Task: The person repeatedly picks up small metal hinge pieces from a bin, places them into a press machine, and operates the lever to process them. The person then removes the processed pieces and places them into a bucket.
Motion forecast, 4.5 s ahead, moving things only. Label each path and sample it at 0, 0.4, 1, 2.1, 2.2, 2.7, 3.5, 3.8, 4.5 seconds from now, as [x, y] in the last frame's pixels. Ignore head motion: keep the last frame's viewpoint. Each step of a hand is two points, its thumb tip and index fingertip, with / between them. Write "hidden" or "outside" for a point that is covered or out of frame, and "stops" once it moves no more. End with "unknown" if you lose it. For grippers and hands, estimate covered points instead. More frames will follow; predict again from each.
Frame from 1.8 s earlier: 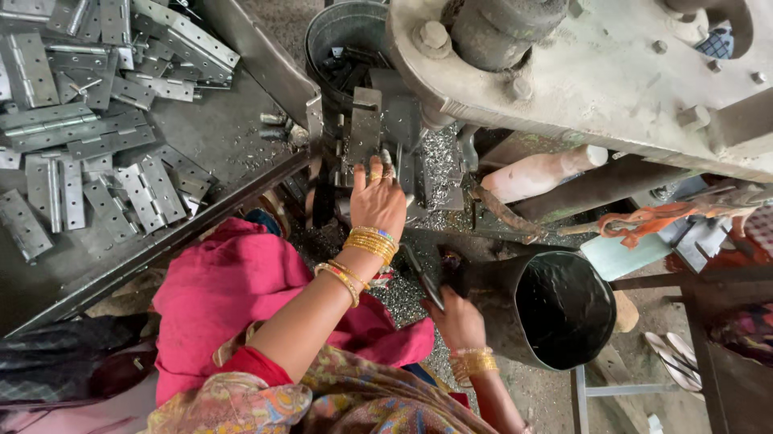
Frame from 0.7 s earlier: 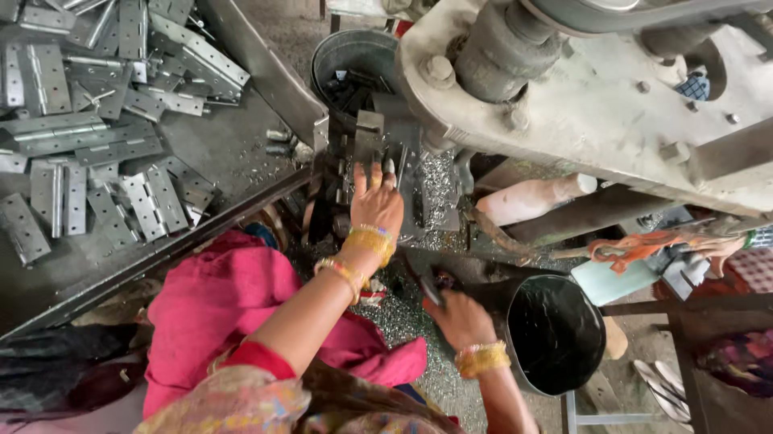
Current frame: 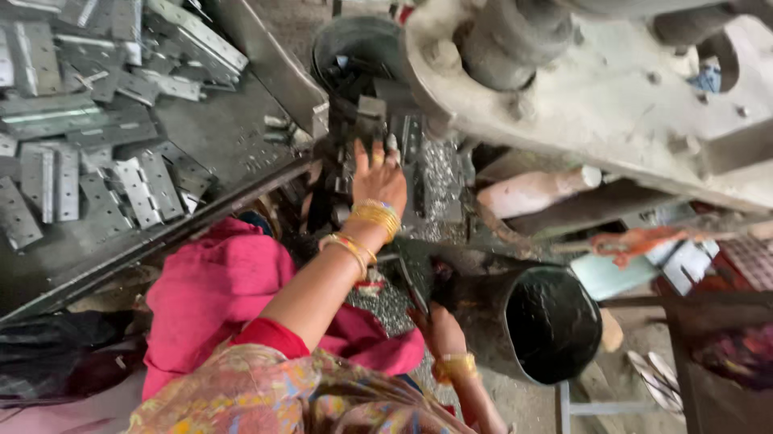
metal press lever: [413, 292] [424, 263] [422, 258] [413, 289] [412, 291] [419, 285] [431, 269] [431, 269] [422, 252]
steel hinge: hidden [411, 214] [399, 204] [399, 174] [400, 168] [397, 151] [398, 140] stops
steel hinge: [149, 188] [149, 188] [149, 188] [149, 188] [149, 188] [149, 188] [139, 171] [141, 165] [395, 196]
left hand: [386, 179]/[388, 168] [393, 227]/[401, 214] [383, 220]/[381, 213] [390, 197]/[385, 197] [386, 198]/[384, 195] [389, 190]/[387, 177] [170, 173]/[169, 177] [178, 172]/[181, 175] [392, 228]/[383, 224]
right hand: [408, 312]/[423, 315] [434, 259]/[445, 256] [425, 271]/[440, 263] [414, 300]/[428, 307] [413, 301]/[431, 307] [414, 304]/[429, 306] [461, 248]/[468, 247] [450, 241]/[461, 240] [421, 260]/[439, 253]

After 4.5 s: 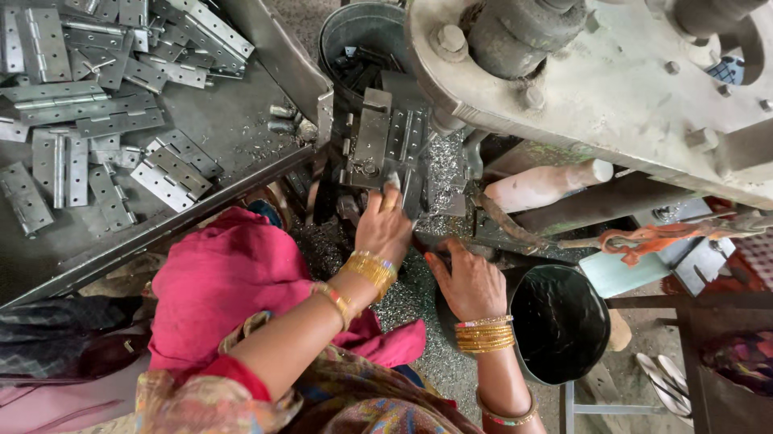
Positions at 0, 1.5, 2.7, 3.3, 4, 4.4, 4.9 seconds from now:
metal press lever: [430, 246] [414, 286] [419, 243] [418, 265] [422, 279] [430, 286] [443, 258]
steel hinge: [405, 189] [405, 136] hidden hidden hidden hidden hidden
steel hinge: hidden hidden [403, 180] [397, 156] [398, 144] [409, 142] [405, 123]
left hand: [400, 221]/[391, 217] [397, 180]/[396, 172] [389, 209]/[387, 195] [395, 189]/[391, 178] [388, 190]/[387, 186] [398, 167]/[400, 150] [165, 171]/[192, 139]
right hand: [429, 255]/[447, 248] [416, 300]/[433, 302] [434, 251]/[450, 240] [422, 288]/[439, 290] [417, 294]/[434, 296] [422, 299]/[435, 299] [456, 243]/[466, 237]

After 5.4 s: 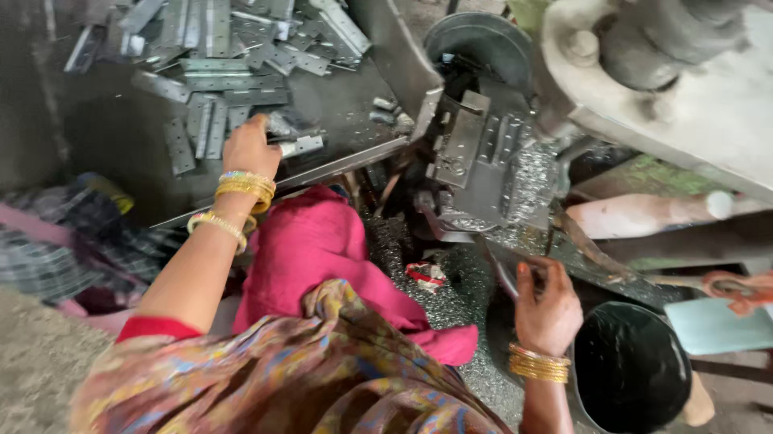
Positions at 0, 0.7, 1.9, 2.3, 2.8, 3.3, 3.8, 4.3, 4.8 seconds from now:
metal press lever: [501, 277] [473, 265] [466, 288] [461, 288] [470, 287] [457, 300] [497, 286] [494, 282] [464, 289]
steel hinge: [499, 140] [499, 140] [489, 120] [491, 118] [496, 112] hidden hidden hidden hidden
steel hinge: [297, 146] [472, 192] [474, 167] [476, 164] [481, 155] [486, 144] hidden hidden hidden
steel hinge: hidden hidden hidden hidden hidden hidden [474, 228] [473, 210] [478, 185]
left hand: [289, 146]/[275, 123] [464, 211]/[454, 192] [464, 196]/[459, 186] [463, 193]/[459, 175] [462, 195]/[458, 178] [463, 183]/[466, 167] [457, 243]/[461, 228] [464, 224]/[452, 216] [474, 211]/[460, 194]
right hand: [521, 266]/[531, 263] [489, 278]/[503, 274] [479, 299]/[481, 297] [475, 302]/[477, 297] [476, 309]/[476, 295] [473, 301]/[471, 324] [535, 266]/[525, 264] [526, 261]/[518, 272] [464, 309]/[474, 321]

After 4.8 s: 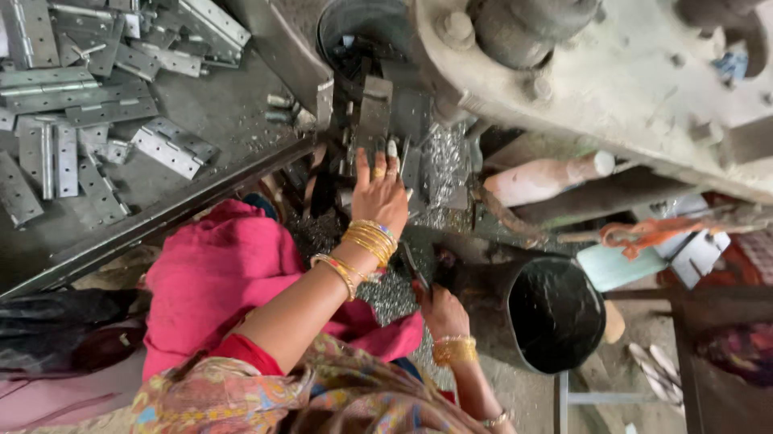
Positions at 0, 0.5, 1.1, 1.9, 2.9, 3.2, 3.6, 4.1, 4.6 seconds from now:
metal press lever: [415, 270] [412, 271] [425, 272] [439, 263] [429, 261] [415, 264] [412, 268] [417, 275] [422, 268]
steel hinge: [405, 166] [402, 148] [399, 128] [406, 120] [406, 120] [404, 108] [410, 104] [399, 95] hidden
steel hinge: [173, 147] [173, 147] [173, 147] [177, 147] [402, 177] [400, 164] [407, 163] [400, 149] [399, 122]
left hand: [407, 193]/[391, 178] [394, 183]/[391, 170] [396, 176]/[391, 157] [210, 150]/[168, 123] [394, 206]/[388, 192] [395, 197]/[389, 181] [396, 192]/[390, 176] [396, 173]/[388, 164] [393, 164]/[389, 147]
right hand: [417, 290]/[429, 300] [427, 280]/[438, 298] [432, 284]/[439, 283] [470, 237]/[469, 233] [451, 248]/[455, 252] [430, 281]/[438, 295] [428, 279]/[430, 294] [429, 280]/[431, 283] [433, 280]/[435, 281]

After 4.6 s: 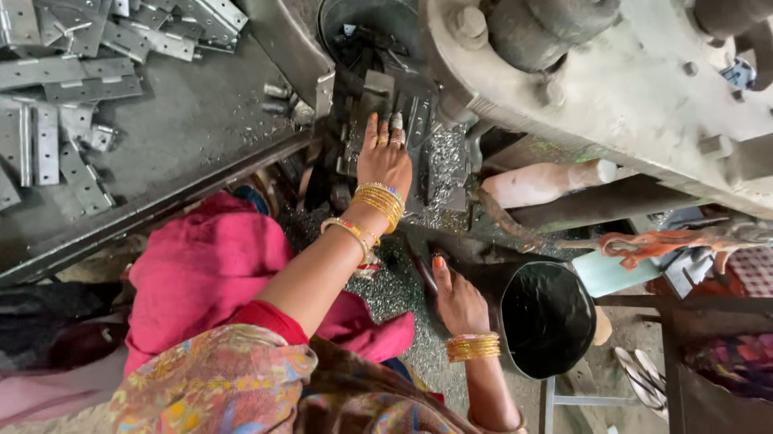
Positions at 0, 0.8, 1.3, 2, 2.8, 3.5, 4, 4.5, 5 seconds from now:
metal press lever: [423, 270] [423, 275] [416, 253] [424, 262] [423, 267] [443, 271] [443, 271] [432, 262] [421, 254]
steel hinge: hidden [432, 179] [405, 186] [408, 146] [412, 123] stops
steel hinge: [27, 145] [27, 145] [27, 145] [27, 145] [27, 145] [27, 145] [162, 137] [409, 177] [407, 171]
left hand: [400, 165]/[396, 146] [426, 195]/[423, 185] [401, 205]/[392, 178] [397, 188]/[394, 177] [400, 168]/[403, 148] [172, 134]/[133, 141] [192, 147]/[168, 117] [395, 160]/[402, 149] [403, 193]/[394, 188]
right hand: [434, 283]/[435, 283] [437, 255]/[435, 262] [430, 258]/[436, 261] [440, 279]/[440, 274] [436, 279]/[440, 288] [480, 251]/[476, 246] [474, 242]/[468, 242] [459, 247]/[456, 246] [442, 252]/[450, 254]

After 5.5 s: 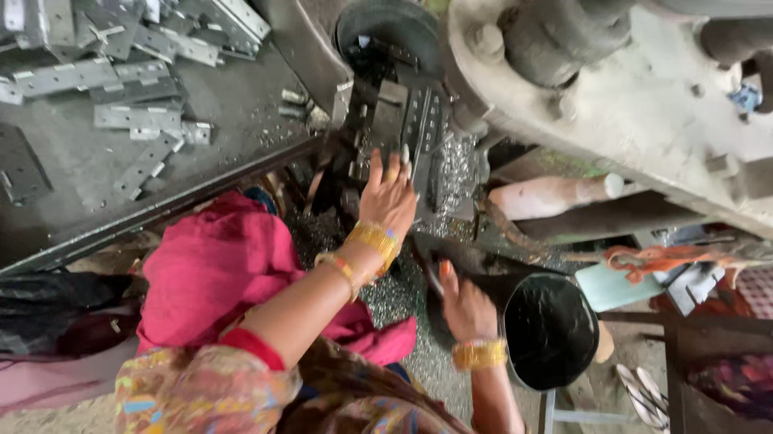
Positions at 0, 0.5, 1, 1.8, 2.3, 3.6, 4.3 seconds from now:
metal press lever: [429, 270] [431, 280] [409, 278] [436, 270] [421, 281] [414, 276] [419, 280]
steel hinge: [417, 163] [420, 131] [418, 122] hidden hidden hidden hidden
steel hinge: hidden hidden hidden [421, 179] [416, 169] [422, 119] [410, 120]
left hand: [409, 196]/[401, 181] [405, 173]/[402, 161] [406, 165]/[409, 148] [426, 198]/[415, 198] [409, 197]/[397, 191] [409, 180]/[406, 173] [142, 119]/[155, 95]
right hand: [442, 287]/[448, 286] [440, 286]/[448, 295] [426, 291]/[433, 294] [458, 248]/[458, 248] [428, 277]/[437, 297] [425, 285]/[426, 297] [480, 249]/[479, 243]

